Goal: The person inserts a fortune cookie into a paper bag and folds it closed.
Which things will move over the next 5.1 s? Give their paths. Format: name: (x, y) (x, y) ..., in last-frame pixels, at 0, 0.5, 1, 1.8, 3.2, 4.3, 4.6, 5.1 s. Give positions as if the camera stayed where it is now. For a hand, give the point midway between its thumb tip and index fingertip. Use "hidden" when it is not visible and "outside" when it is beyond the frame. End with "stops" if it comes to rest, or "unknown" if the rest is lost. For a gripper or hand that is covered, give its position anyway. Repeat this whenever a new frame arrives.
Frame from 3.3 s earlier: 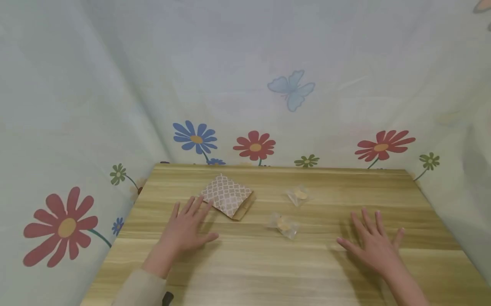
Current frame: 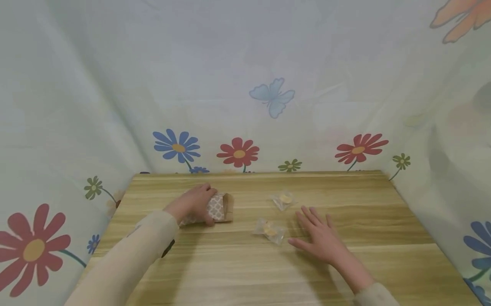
patterned paper bag: (211, 209) (209, 210) (209, 215) (212, 221) stops
wrapped fortune cookie: (269, 231) (269, 231) (269, 231) (269, 230) (268, 228) (256, 228) (252, 228) (256, 215)
left hand: (212, 206) (211, 206) (213, 209) (215, 216) stops
right hand: (287, 223) (279, 216) (273, 217) (269, 222) (264, 227) (256, 230) (253, 230) (257, 217)

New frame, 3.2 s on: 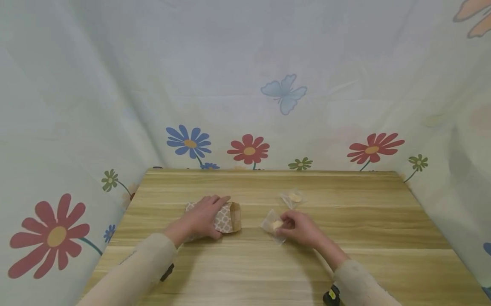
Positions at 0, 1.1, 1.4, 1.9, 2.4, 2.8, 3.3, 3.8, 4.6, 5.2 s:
patterned paper bag: (219, 218) (218, 219) (218, 219) (220, 216) (230, 216) (231, 220) (235, 219) (239, 218) (240, 217) (245, 217)
wrapped fortune cookie: (276, 226) (265, 225) (260, 225) (264, 212) (259, 211) (257, 219) (251, 213) (248, 215) (248, 213) hidden
left hand: (222, 214) (222, 214) (221, 213) (223, 212) (233, 212) (236, 215) (239, 214) (243, 214) (244, 213) (247, 212)
right hand: (273, 224) (264, 228) (261, 227) (266, 214) (261, 214) (259, 219) (253, 214) (249, 216) (247, 213) (260, 203)

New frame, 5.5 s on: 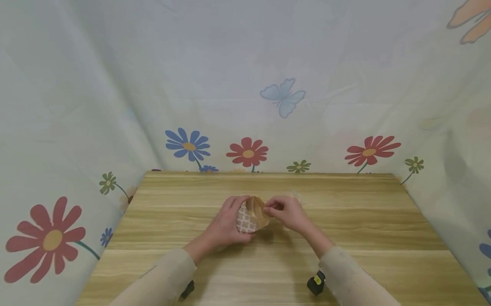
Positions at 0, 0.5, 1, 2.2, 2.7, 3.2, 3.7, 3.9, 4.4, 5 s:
wrapped fortune cookie: (293, 200) (293, 200) (293, 200) (291, 200) (291, 201) (295, 206) (294, 209) (292, 210) (292, 212) (286, 212)
right hand: (259, 208) (260, 207) (288, 195) (285, 191) (287, 196) (289, 200) (289, 205) (289, 206) stops

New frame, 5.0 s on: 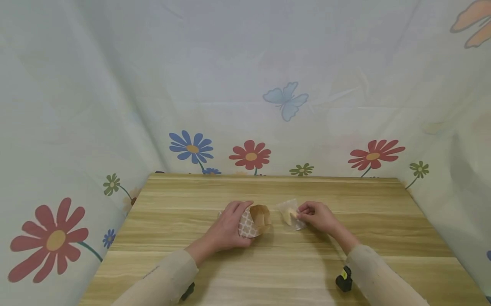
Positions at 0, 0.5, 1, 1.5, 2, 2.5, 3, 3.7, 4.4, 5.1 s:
patterned paper bag: (246, 224) (246, 222) (248, 221) (248, 223) (249, 226) (249, 225) (248, 225) (247, 224) (248, 225) (256, 224)
wrapped fortune cookie: (289, 215) (288, 205) (271, 213) (270, 225) (271, 218) (267, 217) (265, 214) (261, 218) (259, 220) hidden
right hand: (292, 213) (289, 204) (276, 212) (275, 221) (274, 214) (268, 211) (267, 207) (262, 216) (268, 210) (271, 210)

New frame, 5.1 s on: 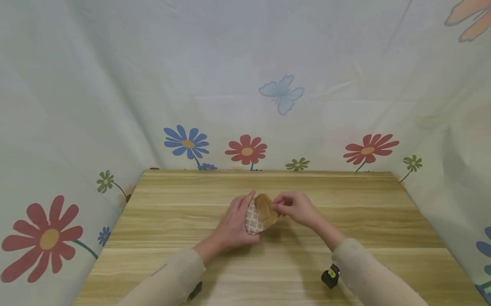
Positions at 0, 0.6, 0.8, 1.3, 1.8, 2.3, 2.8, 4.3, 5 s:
patterned paper bag: (252, 219) (257, 216) (258, 219) (263, 229) (265, 239) (265, 229) (266, 227) (272, 229) (272, 229)
left hand: (253, 211) (259, 206) (255, 200) (256, 203) (256, 210) (250, 205) (249, 203) (253, 207) (249, 208)
right hand: (267, 206) (269, 199) (273, 199) (275, 202) (273, 206) (280, 206) (280, 209) (284, 210) (283, 205)

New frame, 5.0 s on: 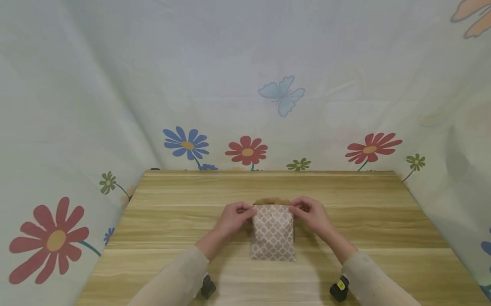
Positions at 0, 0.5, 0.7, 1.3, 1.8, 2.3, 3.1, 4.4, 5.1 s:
patterned paper bag: (273, 230) (272, 231) (271, 231) (270, 230) (271, 231) (273, 234) (274, 236) (275, 238) (277, 239)

